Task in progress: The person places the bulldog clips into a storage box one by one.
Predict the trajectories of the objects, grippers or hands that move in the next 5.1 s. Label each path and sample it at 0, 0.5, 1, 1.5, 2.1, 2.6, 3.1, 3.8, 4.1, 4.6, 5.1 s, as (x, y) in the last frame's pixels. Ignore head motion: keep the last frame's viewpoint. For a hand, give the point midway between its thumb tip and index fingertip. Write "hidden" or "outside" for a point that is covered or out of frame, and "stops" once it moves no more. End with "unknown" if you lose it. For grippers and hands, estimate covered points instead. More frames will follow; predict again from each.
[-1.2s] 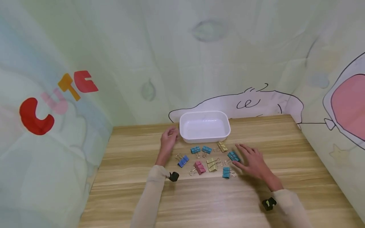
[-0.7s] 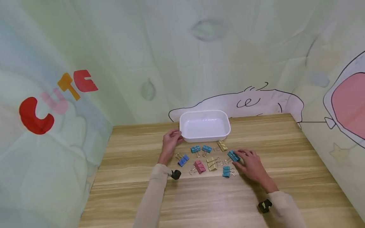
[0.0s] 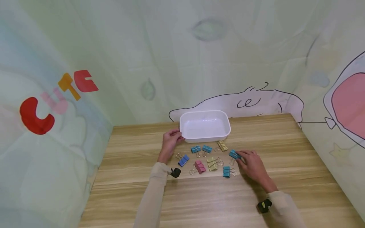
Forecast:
teal binder clip: (234, 155) (240, 142) (227, 122) (216, 118) (206, 134) stops
right hand: (229, 155) (232, 142) (221, 122) (211, 118) (203, 119) (208, 123) (213, 134) (213, 146) (212, 146) (213, 145) (215, 146)

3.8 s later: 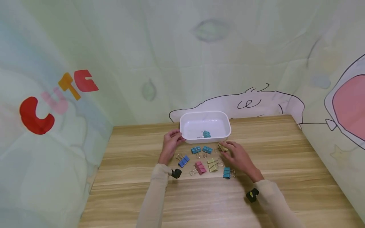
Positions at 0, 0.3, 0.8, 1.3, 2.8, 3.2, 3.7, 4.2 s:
small yellow binder clip: (223, 148) (223, 148) (224, 147) (222, 147) (216, 118) (217, 134) stops
right hand: (213, 147) (212, 147) (213, 146) (216, 146) (210, 116) (208, 115) (208, 120) (213, 131)

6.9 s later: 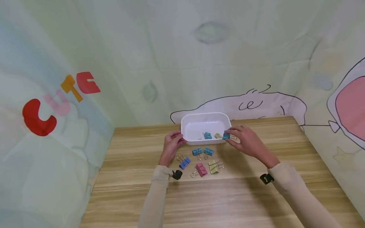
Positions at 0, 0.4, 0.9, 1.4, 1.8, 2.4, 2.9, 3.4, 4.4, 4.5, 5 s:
teal binder clip: (226, 136) (221, 122) (218, 119) (218, 119) (204, 128) stops
large yellow binder clip: (213, 167) (213, 167) (213, 167) (213, 167) (213, 167) (213, 167) (213, 167) (213, 168) (213, 165) (213, 163) (209, 146)
right hand: (218, 137) (213, 123) (210, 121) (208, 119) (207, 124) (206, 142) (206, 165) (205, 169) (206, 165) (206, 164) (202, 147)

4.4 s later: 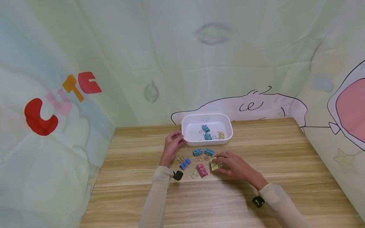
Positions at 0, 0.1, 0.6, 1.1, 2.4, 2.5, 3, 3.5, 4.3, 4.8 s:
large yellow binder clip: (214, 166) (214, 164) (210, 147) (204, 128) (192, 131) stops
right hand: (207, 166) (207, 164) (203, 148) (197, 130) (192, 123) (193, 124) (194, 134) (198, 148) (201, 153) (202, 153)

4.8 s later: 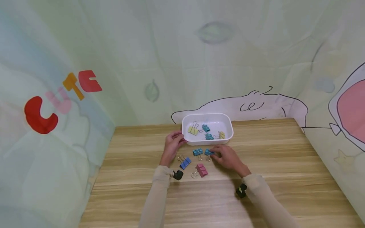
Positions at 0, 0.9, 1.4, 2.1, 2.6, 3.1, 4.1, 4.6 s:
teal binder clip: (209, 153) (204, 139) (201, 128) (196, 135) stops
right hand: (203, 153) (198, 140) (195, 130) (197, 129) (194, 133) (194, 146) (193, 171) (194, 168)

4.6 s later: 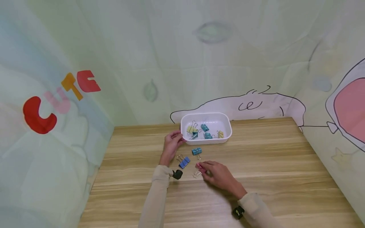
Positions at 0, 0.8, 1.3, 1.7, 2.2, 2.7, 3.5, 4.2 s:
pink binder clip: (200, 168) (201, 167) (206, 147) (210, 126) (211, 116) (215, 120) (220, 128) (220, 128)
right hand: (193, 168) (197, 166) (201, 148) (204, 129) (206, 118) (202, 121) (189, 149) (189, 153)

